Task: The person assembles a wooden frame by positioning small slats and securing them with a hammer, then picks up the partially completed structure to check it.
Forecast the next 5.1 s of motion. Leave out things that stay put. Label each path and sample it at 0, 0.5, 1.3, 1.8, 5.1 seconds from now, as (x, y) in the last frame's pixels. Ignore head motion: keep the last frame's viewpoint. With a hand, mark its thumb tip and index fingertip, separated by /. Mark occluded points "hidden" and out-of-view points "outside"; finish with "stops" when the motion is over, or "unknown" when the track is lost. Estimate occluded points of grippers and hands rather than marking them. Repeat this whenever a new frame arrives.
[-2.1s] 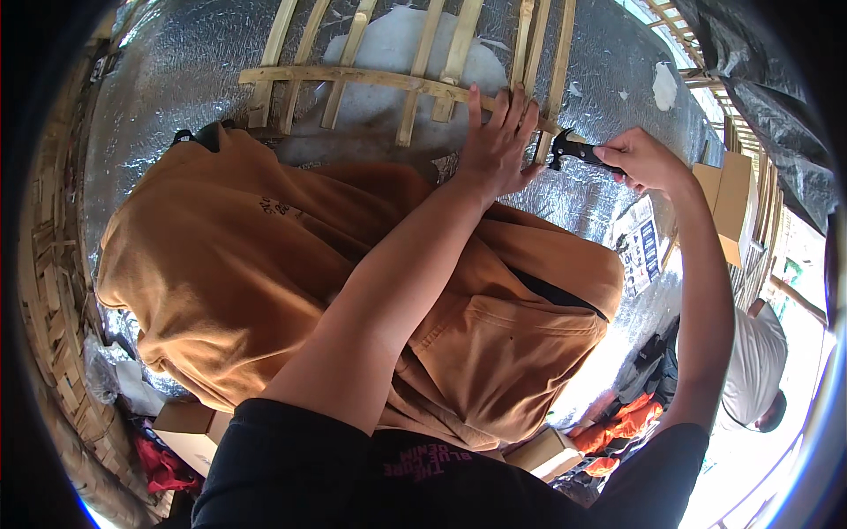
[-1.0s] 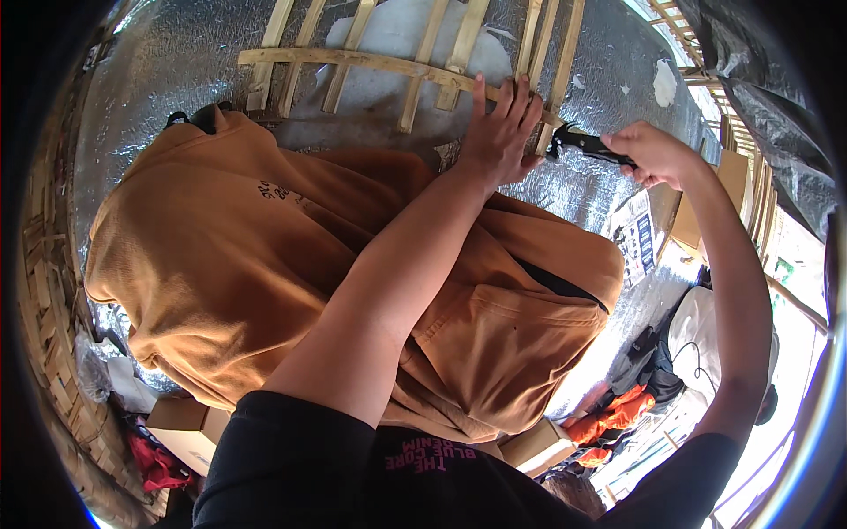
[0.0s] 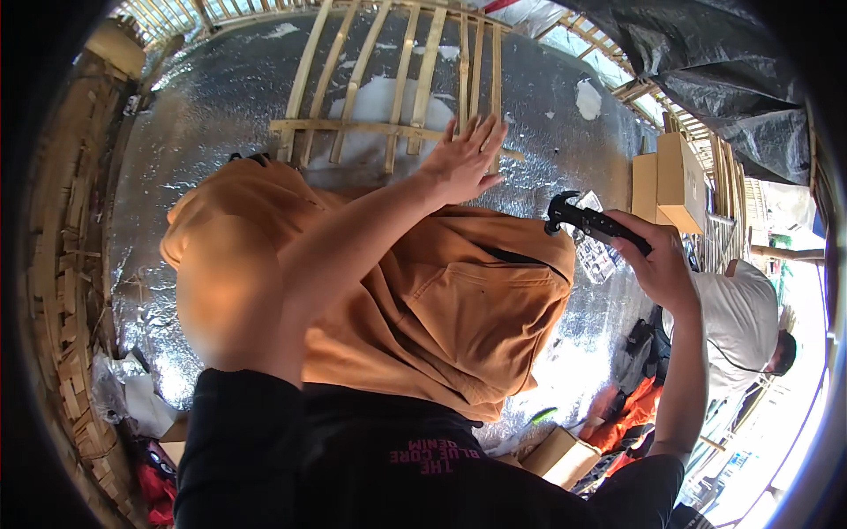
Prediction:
black claw hammer: (593, 222) (624, 24) (622, 79) (546, 152) (541, 148)
left hand: (494, 176)/(493, 129) (368, 203)/(358, 173) (391, 213)/(376, 200) (381, 213)/(368, 197) unknown
right hand: (611, 241)/(607, 214) (635, 57)/(636, 69) (623, 85)/(609, 91) (534, 157)/(539, 158) (504, 196)/(513, 189)

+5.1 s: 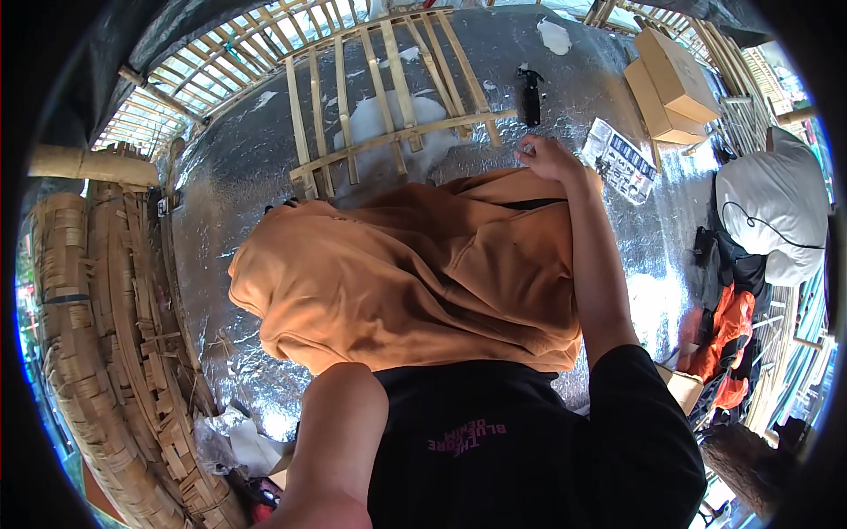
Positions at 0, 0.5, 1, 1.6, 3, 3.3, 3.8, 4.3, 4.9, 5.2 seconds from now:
bamboo slat frame: (384, 95) (384, 95) (384, 95) (384, 95) (384, 95) (384, 95) (384, 95) (384, 95) (384, 95) (386, 118)
right hand: (514, 153)/(521, 144) (511, 152)/(519, 143) (544, 127)/(544, 122) (599, 148)/(604, 144) (604, 155)/(607, 153) (606, 152)/(608, 149) (602, 141)/(605, 138) (601, 123)/(603, 122) (516, 90)/(510, 90) (509, 106)/(505, 104)

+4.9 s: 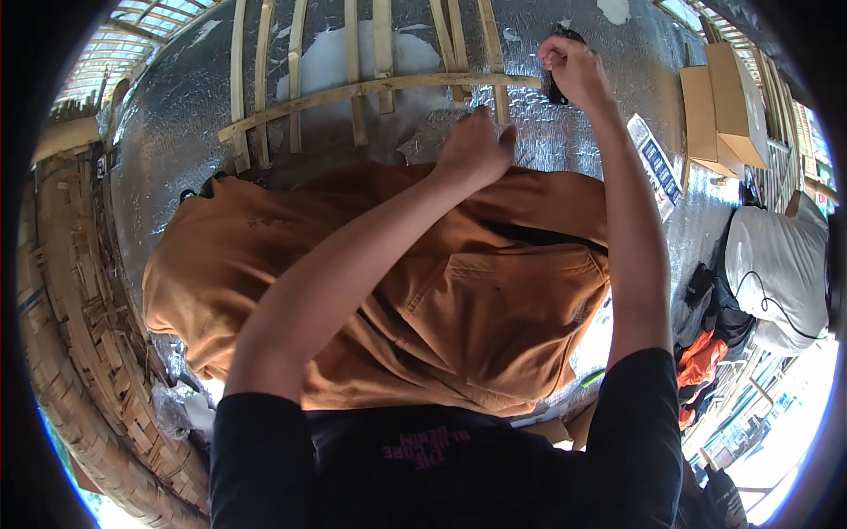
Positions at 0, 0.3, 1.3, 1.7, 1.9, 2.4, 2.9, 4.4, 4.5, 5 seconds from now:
bamboo slat frame: (355, 53) (363, 60) (374, 71) (366, 77) (368, 80) (360, 86) (360, 86) (359, 64) stops
left hand: (511, 137)/(489, 124) (507, 109)/(502, 114) (519, 117)/(517, 121) (512, 110)/(504, 109) (517, 111)/(506, 106) (520, 115)/(507, 106) (523, 115)/(509, 107) (480, 77)/(486, 73) (479, 77)/(487, 71) (485, 69)/(485, 67)
right hand: (549, 53)/(541, 50) (533, 70)/(529, 65) (531, 70)/(534, 62) (534, 56)/(533, 56) (532, 63)/(528, 64) (523, 71)/(524, 74) (522, 70)/(524, 75) (508, 71)/(512, 85) stops

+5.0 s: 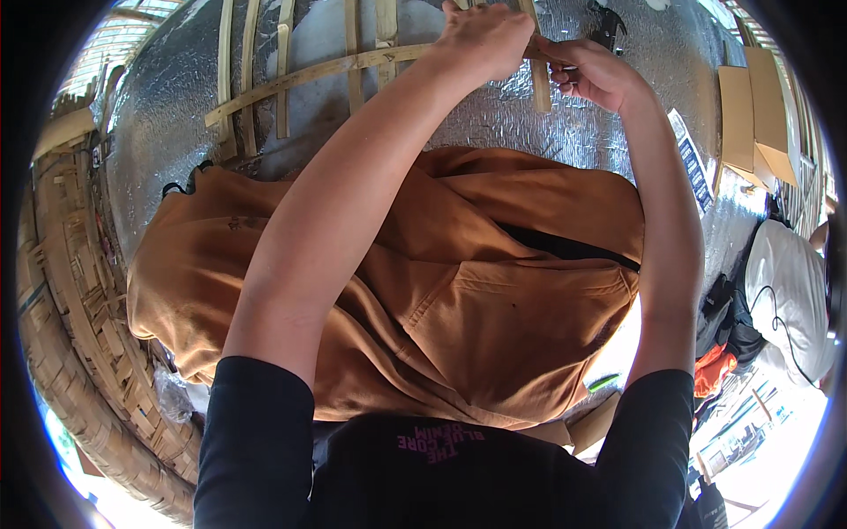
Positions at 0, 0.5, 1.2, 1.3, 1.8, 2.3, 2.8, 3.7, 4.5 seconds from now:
bamboo slat frame: (353, 40) (353, 44) (350, 52) (354, 52) (350, 52) (349, 49) (308, 64) stops
left hand: (507, 41)/(506, 39) (509, 39)/(506, 37) (507, 38)/(504, 31) (508, 37)/(505, 29) (511, 43)/(509, 32) (518, 43)/(544, 28) (522, 34)/(543, 28) stops
right hand: (535, 44)/(529, 59) (533, 42)/(543, 63) (543, 44)/(539, 55) (545, 42)/(541, 56) (577, 41)/(570, 55) (583, 27)/(532, 54) (569, 52)/(539, 44) (559, 66)/(545, 40) (562, 67)/(545, 42)

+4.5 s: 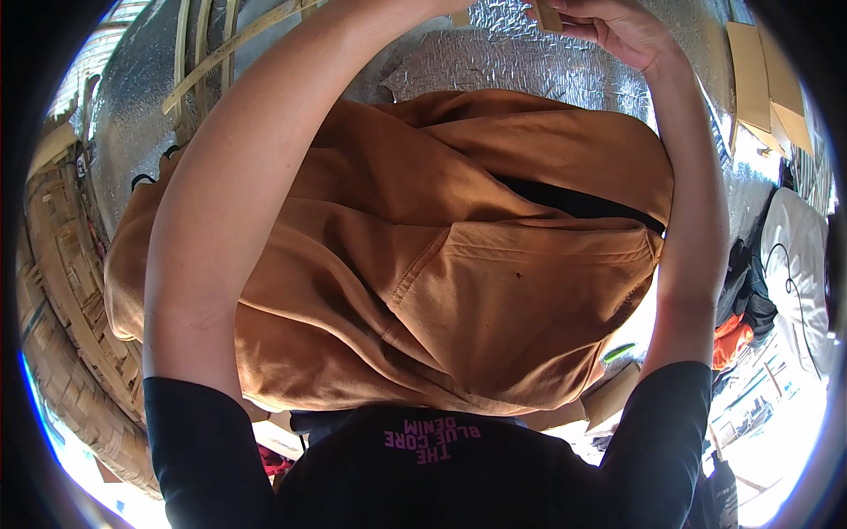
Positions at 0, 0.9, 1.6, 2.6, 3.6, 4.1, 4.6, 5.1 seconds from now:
bamboo slat frame: (258, 26) (253, 34) (293, 28) (251, 45) outside hidden hidden hidden
right hand: (556, 1)/outside outside outside outside outside unknown

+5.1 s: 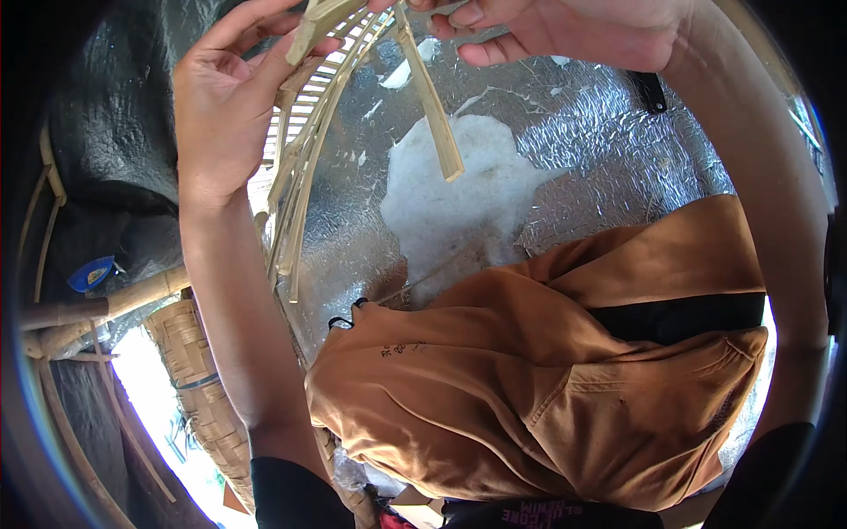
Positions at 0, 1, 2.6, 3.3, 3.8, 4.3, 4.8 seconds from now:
bamboo slat frame: (331, 86) (393, 127) (399, 54) (356, 55) (399, 135) (441, 149) (445, 149)
left hand: (311, 38)/outside (458, 80)/(469, 35) (408, 25)/outside (366, 8)/outside (502, 109)/(504, 61) (585, 146)/(559, 103) (592, 150)/(536, 102)
right hand: (476, 25)/(406, 32) (535, 87)/(502, 83) (413, 39)/outside outside (587, 104)/(549, 31) (621, 152)/(596, 90) (615, 159)/(592, 102)

